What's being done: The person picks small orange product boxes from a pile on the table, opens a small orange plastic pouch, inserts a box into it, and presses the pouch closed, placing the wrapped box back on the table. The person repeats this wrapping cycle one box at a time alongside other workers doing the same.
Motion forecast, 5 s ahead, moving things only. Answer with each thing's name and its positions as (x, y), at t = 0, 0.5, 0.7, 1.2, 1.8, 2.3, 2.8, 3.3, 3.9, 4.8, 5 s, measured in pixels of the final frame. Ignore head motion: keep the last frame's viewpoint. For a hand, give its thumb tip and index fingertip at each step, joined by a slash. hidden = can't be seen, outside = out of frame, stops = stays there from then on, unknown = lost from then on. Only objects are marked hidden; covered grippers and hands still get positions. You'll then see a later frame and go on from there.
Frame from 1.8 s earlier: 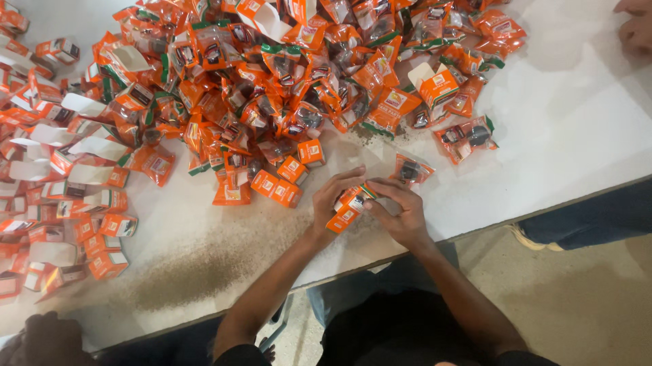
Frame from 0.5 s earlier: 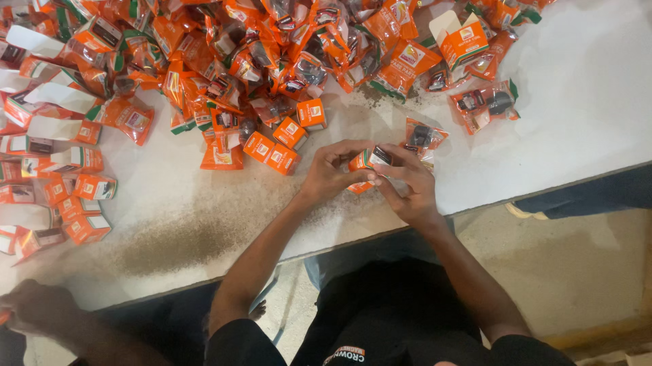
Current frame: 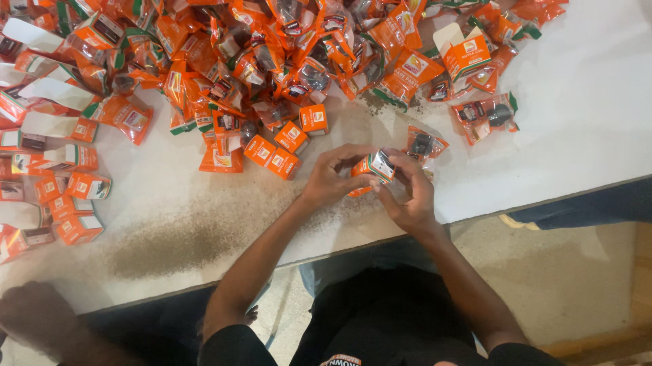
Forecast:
orange carton with open white flap: (372, 171) (369, 185) (384, 190) (359, 169) (363, 166) (363, 160) (361, 163) (360, 165) (359, 160) (363, 165) (364, 165)
left hand: (373, 183)/(374, 152) (353, 192)/(368, 147) (359, 218)/(385, 169) (373, 192)/(359, 152) (369, 192)/(365, 146) (355, 194)/(361, 138) (363, 193)/(361, 139) (358, 189)/(358, 146) (360, 179)/(358, 142) (361, 187)/(361, 145) (363, 186)/(360, 144)
right hand: (374, 186)/(384, 165) (389, 181)/(393, 159) (395, 179)/(386, 162) (415, 166)/(427, 147) (344, 205)/(354, 161) (346, 194)/(355, 171) (356, 205)/(360, 167) (360, 200)/(359, 176) (365, 180)/(362, 150) (367, 187)/(361, 170) (372, 192)/(366, 170)

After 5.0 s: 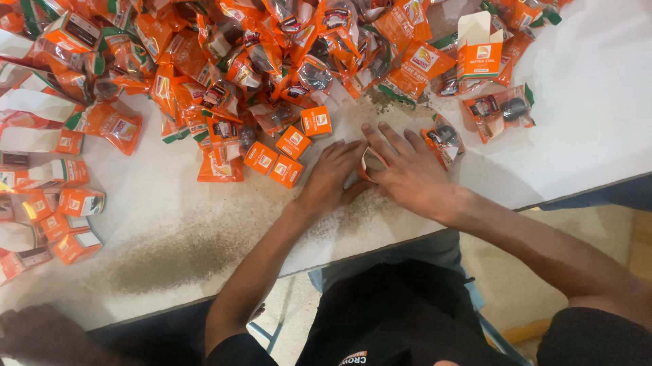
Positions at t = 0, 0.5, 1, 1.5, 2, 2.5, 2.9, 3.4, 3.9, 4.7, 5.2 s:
orange carton with open white flap: (371, 164) (370, 164) (370, 157) (237, 97) (280, 123) stops
small orange carton: (479, 57) (479, 57) (479, 57) (479, 57) (438, 136) (396, 152) (394, 156) (393, 146) (397, 151) (393, 160) (396, 161)
orange pouch with dark part: (444, 140) (443, 137) (441, 134) (446, 137) (505, 158) (398, 164) (392, 164) hidden hidden hidden hidden
left hand: (370, 187)/(367, 143) (373, 181)/(368, 152) (374, 176)/(360, 138) (332, 115)/(310, 79) (421, 158)/(429, 136) (400, 184)/(397, 122) (404, 180)/(400, 125) (395, 169)/(374, 132) (386, 178)/(392, 159) (388, 180)/(393, 166) (391, 188)/(393, 179)
right hand: (381, 194)/(374, 171) (399, 185)/(394, 151) (434, 157)/(434, 147) (432, 153)/(443, 134) (486, 169)/(521, 141) (403, 194)/(402, 156) (402, 165)/(401, 151) (382, 194)/(387, 149) (398, 177)/(395, 156) (401, 174)/(400, 163) (407, 183)/(402, 174)

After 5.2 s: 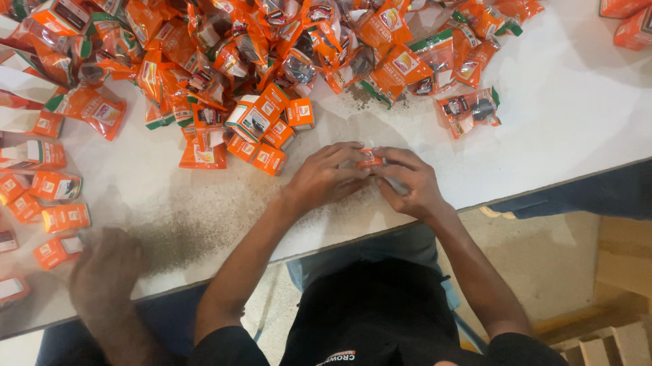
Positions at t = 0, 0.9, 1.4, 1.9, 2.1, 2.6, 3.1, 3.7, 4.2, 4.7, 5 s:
small orange carton: (370, 158) (454, 89) stops
small orange carton: hidden outside (328, 35) (339, 174) (334, 169) (350, 178) (354, 169) (371, 156) (365, 148) (355, 144) (352, 139)
orange pouch with green edge: (395, 74) (402, 71) (381, 84) (379, 182) (377, 179) (414, 145) (403, 175) (379, 169) (369, 156) (363, 153) hidden
left hand: (364, 183)/(366, 174) outside (325, 65)/(317, 17) (344, 193)/(331, 159) (352, 188)/(328, 156) (360, 196)/(339, 159) (365, 189)/(346, 156) (374, 183)/(368, 143) (369, 172)/(366, 135) (360, 162)/(347, 138) (351, 162)/(353, 141)
right hand: (380, 179)/(375, 170) (374, 124)/(374, 91) (374, 110)/(370, 92) (358, 181)/(355, 163) (358, 177)/(354, 162) (408, 151)/(425, 118) (403, 174)/(409, 151) (382, 185)/(379, 159) (375, 164)/(373, 151) (365, 167)/(368, 139) (361, 167)/(354, 143)

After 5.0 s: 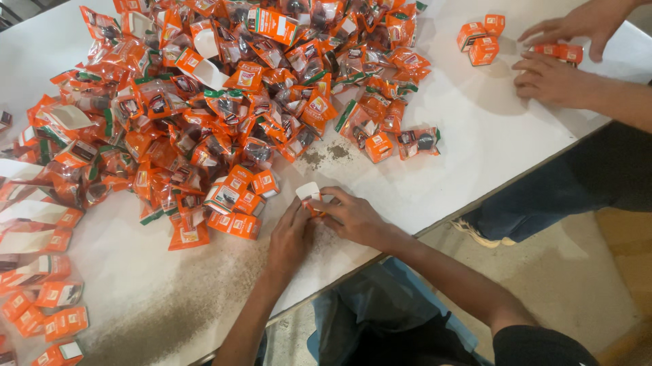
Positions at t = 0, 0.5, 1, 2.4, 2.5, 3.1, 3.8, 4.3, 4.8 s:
small orange carton: (311, 201) (310, 206) (312, 207) (266, 218) stops
small orange carton: (264, 21) (264, 21) hidden hidden hidden (279, 26) (290, 149) (305, 168) (339, 178)
small orange carton: (285, 29) (285, 29) hidden hidden hidden (299, 9) (315, 136) (332, 135) (332, 135)
orange pouch with green edge: (357, 122) (357, 122) (357, 122) (357, 113) (341, 137) (311, 163) (335, 123) (354, 92) (396, 149)
left hand: (314, 220)/(310, 203) (311, 218)/(309, 205) (313, 222)/(309, 204) (303, 180)/(305, 169) (309, 138)/(307, 119) (283, 42)/outside (305, 165)/(288, 128) (312, 179)/(288, 160) (355, 192)/(332, 166)
right hand: (321, 222)/(310, 203) (318, 217)/(314, 204) (324, 212)/(314, 203) (344, 146)/(346, 117) (341, 147)/(339, 130) (302, 173)/(305, 135) (314, 161)/(311, 123) (346, 103)/(353, 91) (410, 135)/(404, 125)

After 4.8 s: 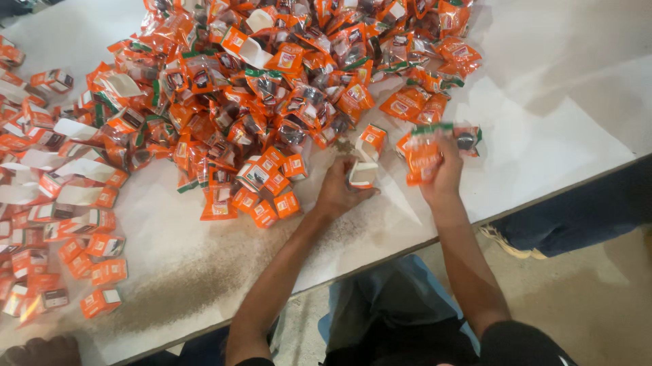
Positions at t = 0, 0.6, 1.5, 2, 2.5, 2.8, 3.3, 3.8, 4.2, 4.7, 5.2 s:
small orange carton: (362, 174) (377, 184) (378, 192) (393, 185) (384, 180) (377, 180) (374, 181) (370, 189) (374, 192) (422, 171) (449, 165)
small orange carton: (371, 140) (371, 140) (371, 140) (371, 140) (371, 140) (371, 140) (371, 140) (371, 140) (371, 140) (371, 140) (352, 133)
orange pouch with green edge: (424, 153) (381, 235) (378, 190) (388, 191) (377, 188) hidden hidden hidden hidden hidden hidden
left hand: (376, 190)/(356, 162) (376, 203)/(369, 173) (384, 210)/(385, 174) (384, 206)/(380, 175) (377, 200)/(368, 168) (372, 197)/(368, 174) (368, 202)/(370, 189) (364, 205)/(366, 194) (369, 210)/(370, 197) (370, 164)/(385, 151) (350, 155)/(360, 144)
right hand: (440, 139)/(436, 128) (389, 238)/(378, 218) (377, 210)/(375, 177) (395, 186)/(399, 186) (376, 207)/(384, 181) (378, 200)/(380, 175) (381, 202)/(376, 186) (379, 203)/(374, 186) (383, 199)/(378, 190) (401, 187)/(407, 173) (463, 165)/(447, 152)

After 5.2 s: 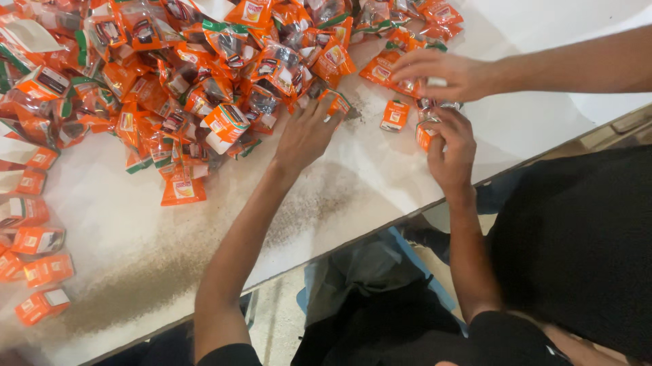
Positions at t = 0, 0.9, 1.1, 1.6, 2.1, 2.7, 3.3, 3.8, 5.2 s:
small orange carton: (427, 136) (441, 128) (441, 128) hidden hidden hidden hidden hidden hidden
small orange carton: (333, 104) (340, 95) (345, 104) (354, 88) (318, 147) (339, 166) (344, 171) (345, 168) (329, 159)
clear and orange pouch with dark part: (438, 108) (427, 99) (429, 79) (350, 162) (368, 189) (382, 180) (349, 165) (345, 163) (329, 164)
left hand: (325, 127)/(335, 114) (358, 102)/(327, 85) (348, 117)/(336, 98) (344, 122)/(329, 101) (325, 129)/(326, 111) (350, 183)/(335, 148) (356, 185)/(342, 153) (361, 186)/(347, 162) (346, 177)/(327, 146)
right hand: (441, 136)/(427, 124) (428, 112)/(424, 94) (441, 80)/(436, 73) (362, 160)/(360, 149) (369, 181)/(370, 161) (391, 164)/(395, 158) (362, 173)/(358, 164) (358, 189)/(352, 166) (334, 161)/(331, 155)

